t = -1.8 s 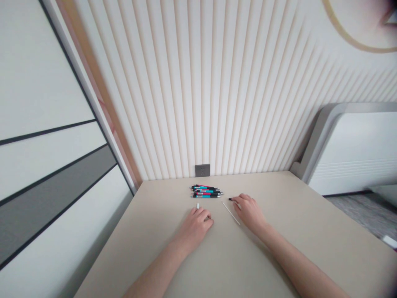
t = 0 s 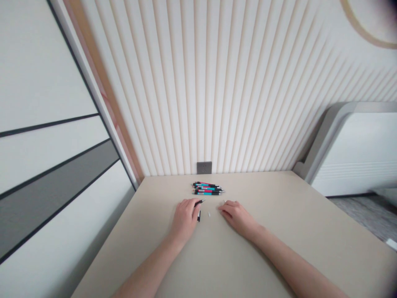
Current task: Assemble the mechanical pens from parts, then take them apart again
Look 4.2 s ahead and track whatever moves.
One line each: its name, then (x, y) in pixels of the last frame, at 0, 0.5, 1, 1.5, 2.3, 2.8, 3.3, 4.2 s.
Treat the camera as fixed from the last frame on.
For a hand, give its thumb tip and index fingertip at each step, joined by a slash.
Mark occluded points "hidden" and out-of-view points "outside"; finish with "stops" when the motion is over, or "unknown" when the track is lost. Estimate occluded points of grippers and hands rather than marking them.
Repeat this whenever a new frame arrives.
black pen grip section: (198, 203) (198, 203) (206, 211) (211, 217) (211, 217) (211, 220) (209, 211) (197, 200)
silver pen tip cone: (203, 200) (204, 200) (213, 210) hidden hidden hidden hidden (239, 198)
left hand: (199, 205)/(201, 203) (199, 205)/(201, 204) (207, 212)/(209, 211) (211, 218)/(212, 221) (210, 219)/(212, 218) (208, 219)/(208, 226) (207, 214)/(211, 211) (198, 205)/(199, 202)
right hand: (222, 211)/(217, 212) (222, 214)/(217, 216) (219, 212)/(215, 208) (216, 217)/(218, 221) (217, 217)/(213, 218) (222, 216)/(215, 213) (242, 200)/(240, 202) (242, 202)/(236, 197)

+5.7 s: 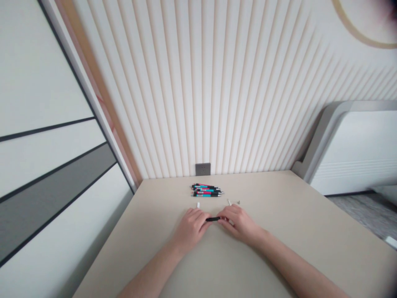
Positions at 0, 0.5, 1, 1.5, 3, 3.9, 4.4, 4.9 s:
black pen grip section: (213, 219) (214, 216) (225, 199) (255, 208) (253, 202) stops
pink pen barrel: hidden hidden hidden hidden (205, 193) (210, 209) (207, 207) (207, 206)
black pen grip section: hidden hidden hidden hidden (213, 192) (222, 208) (218, 206) (218, 206)
left hand: (211, 223)/(211, 222) (210, 221)/(209, 222) (209, 221)/(210, 220) (200, 214)/(202, 213) (199, 214)/(201, 212) (200, 211)/(202, 213) (198, 209)/(199, 215) (198, 209)/(200, 211)
right hand: (220, 222)/(218, 221) (221, 216)/(218, 216) (230, 205)/(225, 204) (256, 198)/(261, 207) (218, 191)/(217, 193) (227, 203)/(230, 217) (226, 206)/(224, 204) (225, 206)/(222, 207)

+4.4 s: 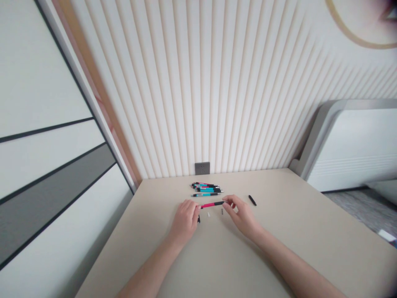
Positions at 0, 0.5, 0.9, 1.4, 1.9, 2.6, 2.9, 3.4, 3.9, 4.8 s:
black pen grip section: (218, 204) (218, 204) (220, 206) (219, 199) (220, 201) (219, 205) (220, 209) (224, 211) (229, 209) (229, 219)
white pen refill: hidden hidden hidden hidden hidden hidden hidden hidden (219, 207) (219, 215)
left hand: (199, 207)/(199, 213) (198, 207)/(200, 210) (200, 208)/(202, 207) (199, 207)/(202, 205) (200, 207)/(202, 205) (199, 208)/(202, 206) (201, 209)/(204, 207) (203, 210)/(206, 208) (202, 209)/(203, 209) (199, 209)/(199, 205)
right hand: (226, 203)/(223, 202) (225, 204)/(222, 205) (225, 202)/(224, 213) (233, 195)/(227, 192) (239, 190)/(232, 195) (224, 206)/(222, 211) (223, 209)/(221, 211) (221, 214)/(217, 212) (223, 210)/(218, 210) (221, 218)/(214, 221)

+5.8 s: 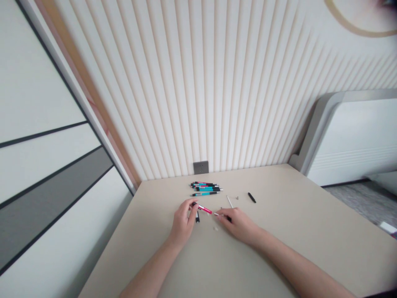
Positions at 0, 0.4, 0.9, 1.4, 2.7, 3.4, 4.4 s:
pink pen barrel: (205, 209) (194, 198) (193, 207) (191, 215) (187, 209) (192, 212) (193, 208)
black pen grip section: (228, 218) (227, 227) (226, 227) (225, 224) (224, 224) (223, 222) (218, 217)
white pen refill: (216, 214) (217, 225) (217, 225) (217, 221) (216, 219) (216, 219) (212, 214)
left hand: (196, 205)/(198, 201) (190, 202)/(191, 199) (184, 208)/(189, 208) (191, 217)/(193, 218) (193, 215)/(192, 215) (200, 218)/(198, 211) (198, 223)/(201, 215)
right hand: (219, 216)/(214, 220) (216, 234)/(216, 233) (217, 236)/(220, 235) (218, 226)/(216, 227) (216, 223)/(214, 224) (216, 221)/(216, 225) (213, 214)/(212, 218)

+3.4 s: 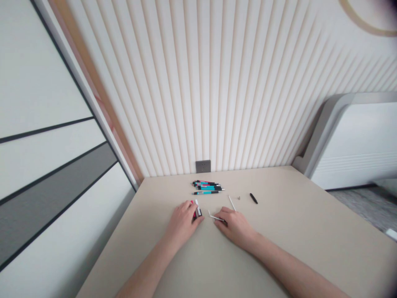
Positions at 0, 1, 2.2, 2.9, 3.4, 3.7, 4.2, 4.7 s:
black pen grip section: (225, 222) (219, 217) (208, 219) (206, 211) stops
white pen refill: (217, 218) (213, 213) (216, 210) (230, 198) (231, 205) (228, 208) (227, 200) (229, 203)
small metal spring: hidden hidden hidden (220, 201) (228, 197) (226, 200) hidden hidden
left hand: (201, 217)/(199, 209) (199, 221)/(203, 214) (216, 219)/(214, 216) (209, 214)/(211, 204) (208, 215)/(211, 205) (209, 215)/(212, 206) (209, 216)/(209, 209) (208, 215)/(210, 211)
right hand: (218, 221)/(217, 224) (214, 213)/(213, 217) (217, 214)/(209, 216) (234, 197)/(229, 198) (233, 203)/(228, 204) (233, 206)/(228, 208) (229, 208)/(229, 213) (234, 207)/(234, 213)

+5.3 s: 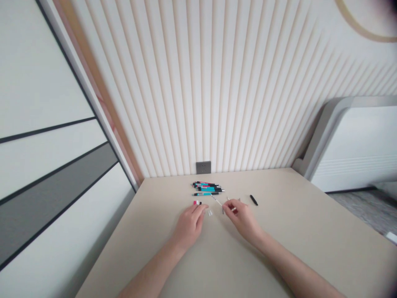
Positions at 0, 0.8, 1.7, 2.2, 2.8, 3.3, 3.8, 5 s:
black pen grip section: (200, 204) (198, 215) (199, 217) (199, 218) (199, 219) (203, 218) hidden (202, 207)
white pen refill: (219, 203) (214, 212) (230, 203) (229, 202) (229, 200) (228, 201) (228, 201) hidden
left hand: (203, 212)/(210, 209) (206, 211)/(206, 215) (206, 213)/(206, 216) unknown
right hand: (224, 206)/(224, 212) (221, 211)/(217, 215) (235, 207)/(232, 203) (234, 207)/(231, 208) (234, 207)/(231, 208) (216, 222)/(210, 216) (216, 219)/(214, 220) (227, 211)/(225, 211)

